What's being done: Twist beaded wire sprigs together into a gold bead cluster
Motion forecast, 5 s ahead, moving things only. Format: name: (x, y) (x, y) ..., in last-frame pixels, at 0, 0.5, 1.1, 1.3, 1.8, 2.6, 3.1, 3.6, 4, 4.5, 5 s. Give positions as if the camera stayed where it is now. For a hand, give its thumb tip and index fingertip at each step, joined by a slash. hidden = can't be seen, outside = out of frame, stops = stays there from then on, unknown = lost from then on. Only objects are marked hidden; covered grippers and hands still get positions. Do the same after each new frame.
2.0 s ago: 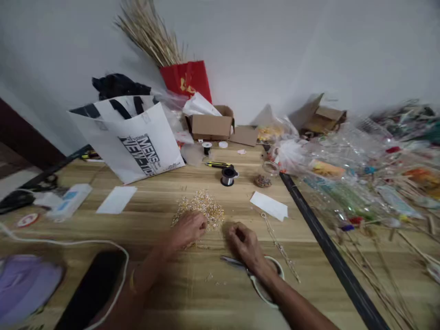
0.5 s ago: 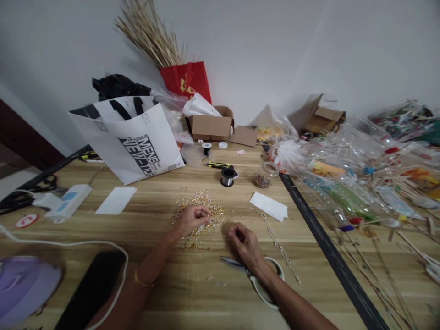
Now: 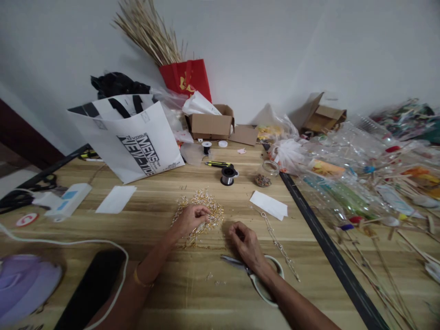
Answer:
left hand: (210, 218)/(210, 216) (216, 223)/(215, 224) (218, 234)/(222, 236) (216, 234)/(220, 235) (216, 234)/(219, 238) (217, 234)/(219, 236) (214, 232)/(218, 235) (216, 231)/(218, 236) (214, 230)/(216, 234) stops

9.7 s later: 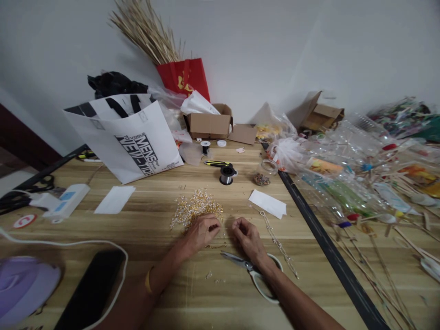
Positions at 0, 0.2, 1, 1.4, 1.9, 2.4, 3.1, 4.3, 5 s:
left hand: (220, 228)/(221, 232) (220, 228)/(222, 231) (220, 230)/(222, 233) (215, 228)/(218, 230) (209, 232)/(209, 236) (221, 243)/(224, 245) (224, 239)/(226, 241) (221, 242)/(225, 243) (222, 238)/(223, 242)

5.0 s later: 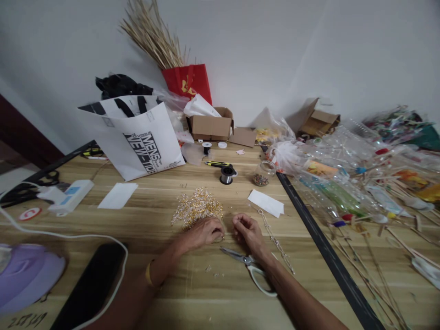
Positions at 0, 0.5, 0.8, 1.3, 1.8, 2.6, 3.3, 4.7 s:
left hand: (221, 234)/(223, 238) (221, 233)/(222, 237) (221, 231)/(223, 236) (223, 226)/(225, 224) (228, 228)/(231, 228) (226, 226)/(228, 228) (224, 225)/(226, 227) (226, 223)/(224, 224)
right hand: (233, 220)/(235, 225) (233, 221)/(235, 225) (233, 220)/(234, 225) (231, 223)/(232, 226) (229, 225)/(229, 231) (228, 226)/(227, 230) stops

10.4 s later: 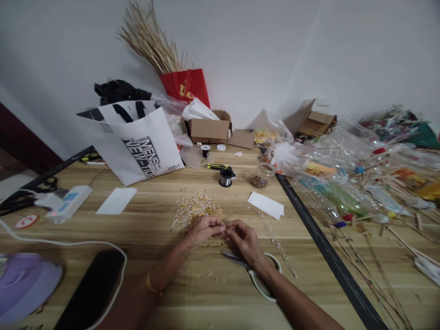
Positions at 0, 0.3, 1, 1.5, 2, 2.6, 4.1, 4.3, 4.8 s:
thin wire strung with gold beads: (225, 234) (225, 234) (224, 235) (222, 238) (221, 239) (222, 239) (213, 243) (212, 242) (209, 240)
left hand: (228, 229)/(225, 232) (228, 230)/(225, 232) (222, 231)/(222, 231) (205, 241)/(211, 246) (205, 241)/(210, 247) (206, 233)/(212, 237) (211, 241)/(213, 244) (210, 238)/(212, 240) (207, 237)/(209, 239)
right hand: (228, 231)/(226, 231) (228, 230)/(227, 231) (229, 229)/(228, 229) (228, 229)/(229, 232) (228, 231)/(228, 233) (227, 231)/(226, 233) (215, 245)/(212, 246) (214, 241)/(213, 243) (214, 236)/(211, 240)

